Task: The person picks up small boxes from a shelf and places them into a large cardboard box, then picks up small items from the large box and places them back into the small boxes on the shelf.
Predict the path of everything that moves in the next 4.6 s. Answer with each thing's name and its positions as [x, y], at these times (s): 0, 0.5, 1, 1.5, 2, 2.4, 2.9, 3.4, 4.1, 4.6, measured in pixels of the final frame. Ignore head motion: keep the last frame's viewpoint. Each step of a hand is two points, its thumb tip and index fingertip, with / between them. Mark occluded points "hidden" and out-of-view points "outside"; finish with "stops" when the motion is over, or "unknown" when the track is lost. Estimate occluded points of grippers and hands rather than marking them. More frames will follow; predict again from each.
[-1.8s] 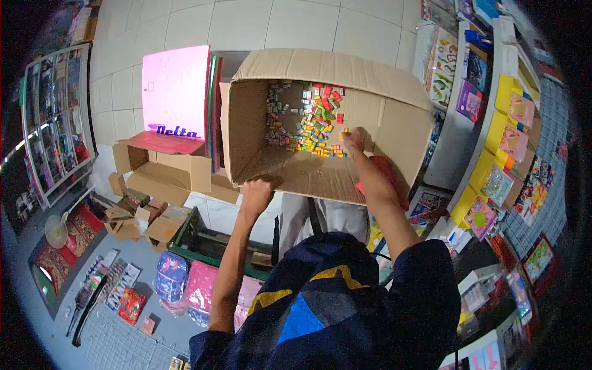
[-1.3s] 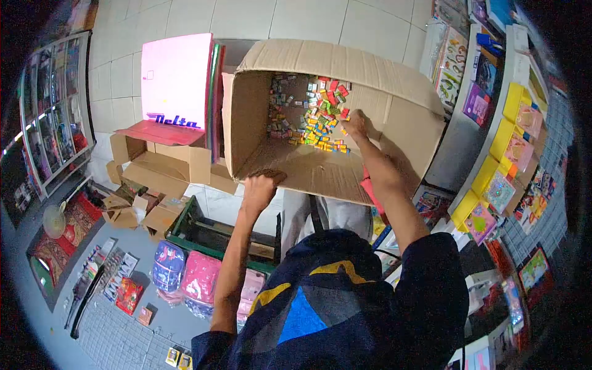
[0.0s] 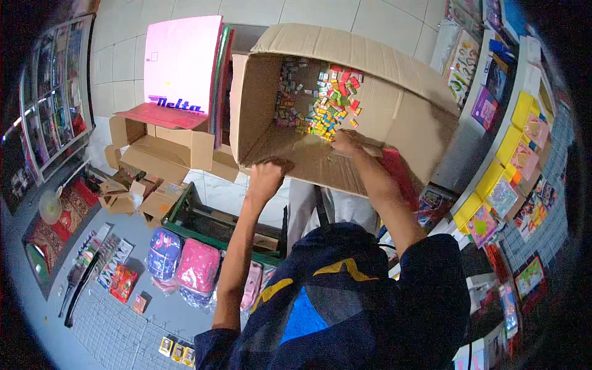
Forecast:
large cardboard box: [338, 109] [340, 109] [342, 111] [342, 111] [342, 111] [342, 111] [343, 113] [333, 89] [335, 95] [341, 106]
bunch of small yellow erasers: hidden [327, 139] [305, 177] [344, 254] [370, 273] [390, 296] [404, 279] [406, 276] hidden hidden
left hand: [277, 174]/[281, 173] [280, 180]/[276, 175] [300, 182]/[302, 162] [338, 251]/[345, 238] [369, 271]/[371, 267] [392, 275]/[403, 264] [376, 211]/[387, 194] [368, 173]/[382, 168] [373, 196]/[381, 176] [296, 200]/[300, 188]
right hand: [331, 142]/[337, 136] [326, 147]/[328, 137] [310, 196]/[309, 175] [340, 269]/[354, 267] [360, 281]/[376, 277] [384, 296]/[392, 295] [401, 278]/[406, 278] [403, 273]/[408, 278] [405, 279]/[410, 284] [388, 263]/[395, 262]

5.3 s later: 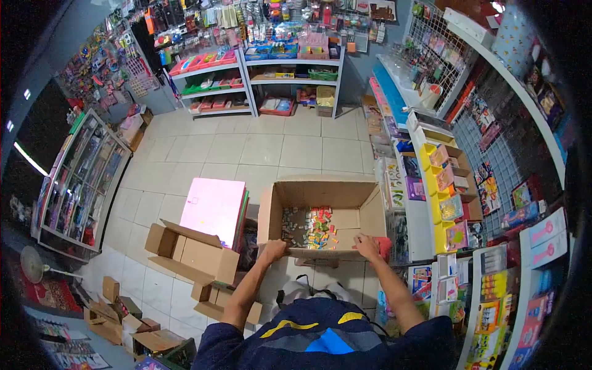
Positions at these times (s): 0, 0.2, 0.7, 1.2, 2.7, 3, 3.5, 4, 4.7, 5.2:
left hand: [284, 249]/[281, 249] [282, 249]/[280, 249] [284, 248]/[281, 249] [284, 250]/[279, 251] [282, 246]/[285, 248] [282, 248]/[285, 248] [282, 248]/[282, 251] [283, 247]/[286, 247] [283, 247]/[283, 248] [303, 207]/[299, 202]
right hand: [357, 238]/[358, 239] [356, 235]/[358, 237] [357, 234]/[359, 234] [351, 244]/[356, 242] [313, 235]/[313, 232] [312, 240]/[314, 234] [317, 239]/[320, 235] [317, 236]/[319, 232] [318, 233]/[322, 228] [310, 210]/[312, 208]

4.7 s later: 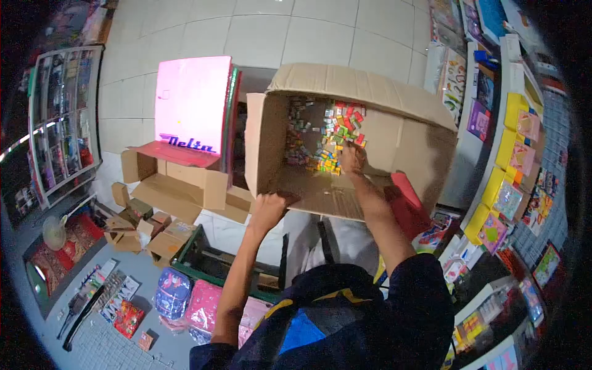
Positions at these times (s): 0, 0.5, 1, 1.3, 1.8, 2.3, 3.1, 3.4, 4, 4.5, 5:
small yellow eraser: hidden [334, 155] [357, 184] [331, 221] [393, 271] [403, 324] [407, 326] [418, 313] [419, 299] stops
small yellow eraser: hidden [327, 151] [331, 185] [321, 197] [384, 243] [407, 308] [406, 323] [408, 315] [406, 308] [406, 312] [411, 320]
left hand: [281, 205]/[282, 204] [318, 187]/[311, 163] [331, 205]/[329, 179] [322, 225]/[322, 199] [384, 267]/[389, 254] [404, 318]/[407, 312] [406, 329]/[409, 325] [407, 322]/[410, 317] [406, 315]/[408, 310] [406, 320]/[408, 315] [410, 326]/[413, 322]
right hand: [340, 150]/[346, 142] [332, 162]/[336, 153] [357, 200]/[362, 175] [342, 235]/[349, 212] [385, 277]/[395, 270] [395, 323]/[407, 321] [404, 328]/[407, 324] [416, 313]/[418, 311] [417, 299]/[419, 299] [419, 296]/[422, 297] [405, 328]/[410, 323]

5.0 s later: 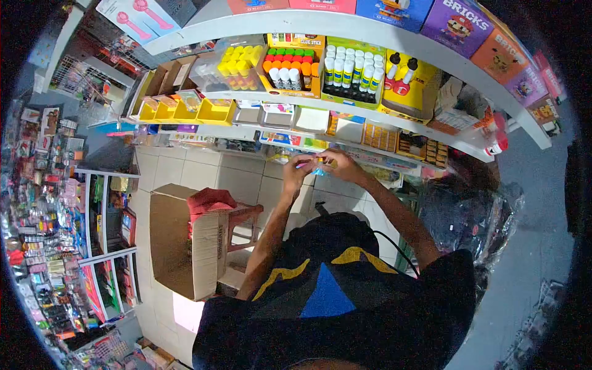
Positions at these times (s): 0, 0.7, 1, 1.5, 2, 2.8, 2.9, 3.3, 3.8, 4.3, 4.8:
small yellow eraser: [318, 159] [344, 123] [344, 125] [341, 126] [338, 130] hidden hidden hidden hidden hidden hidden
left hand: [314, 163]/[312, 158] [273, 200]/[270, 198] [255, 233]/[256, 231] [256, 234]/[257, 233] [263, 253]/[262, 252] [223, 283]/[209, 283] [208, 288]/[193, 289] [199, 287]/[195, 284] [196, 283]/[196, 284] [195, 284]/[195, 277] [195, 284]/[195, 277]
right hand: [322, 169]/[319, 159] [344, 124]/[346, 121] [344, 123]/[349, 123] [339, 126]/[343, 123] [343, 142]/[342, 136] [271, 198]/[264, 192] [246, 216]/[239, 211] [182, 236]/[179, 234] [195, 225]/[197, 220] [211, 231]/[211, 229] [212, 241]/[212, 240]

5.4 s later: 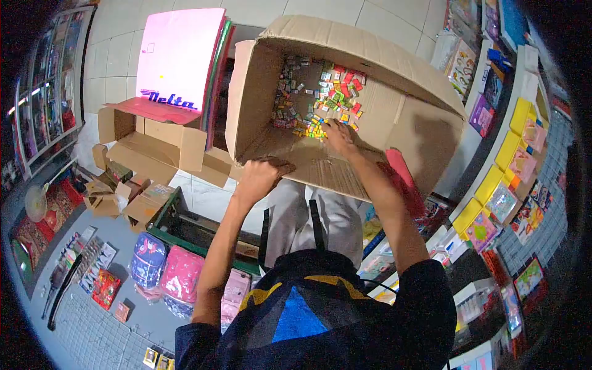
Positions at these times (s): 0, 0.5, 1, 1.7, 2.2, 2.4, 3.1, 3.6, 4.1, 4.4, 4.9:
bunch of small yellow erasers: hidden hidden hidden hidden hidden hidden hidden [312, 138] [321, 156] [330, 187] [352, 230]
left hand: [277, 174]/[289, 168] [276, 173]/[287, 168] [275, 174]/[286, 169] [271, 175]/[278, 171] [277, 172]/[287, 169] [275, 173]/[286, 168] [274, 174]/[282, 171] [279, 181]/[284, 172] [321, 177]/[313, 149] [322, 214]/[326, 183] [332, 236]/[345, 215]
right hand: [327, 135]/[328, 124] [329, 130]/[324, 121] [327, 132]/[325, 127] [307, 132]/[304, 122] [316, 116]/[320, 113] [311, 135]/[308, 124] [298, 139]/[303, 134] [306, 139]/[313, 135] [327, 142]/[315, 141] [340, 185]/[325, 165] [350, 245]/[365, 226]

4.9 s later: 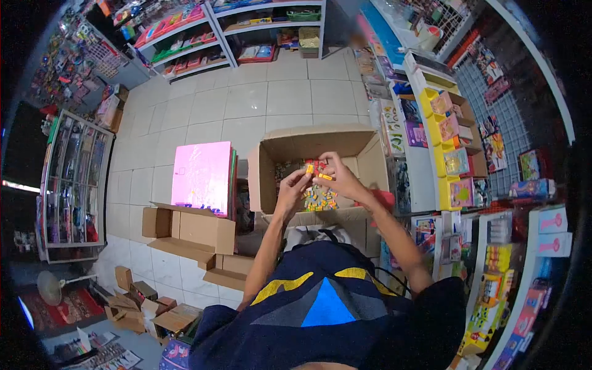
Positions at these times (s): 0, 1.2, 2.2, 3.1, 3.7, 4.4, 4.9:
bunch of small yellow erasers: [316, 172] [389, 219] [446, 303] [442, 295] hidden hidden hidden
left hand: [308, 175]/[311, 170] [384, 221]/[386, 215] [424, 286]/[424, 279] [393, 272]/[389, 266] [376, 270]/[374, 265] [309, 233]/[304, 214] [290, 215]/[294, 211]
right hand: [319, 178]/[322, 170] [389, 229]/[397, 217] [443, 303]/[448, 302] [438, 294]/[445, 297] [442, 294]/[449, 298] [388, 230]/[391, 226] [354, 189]/[356, 186]

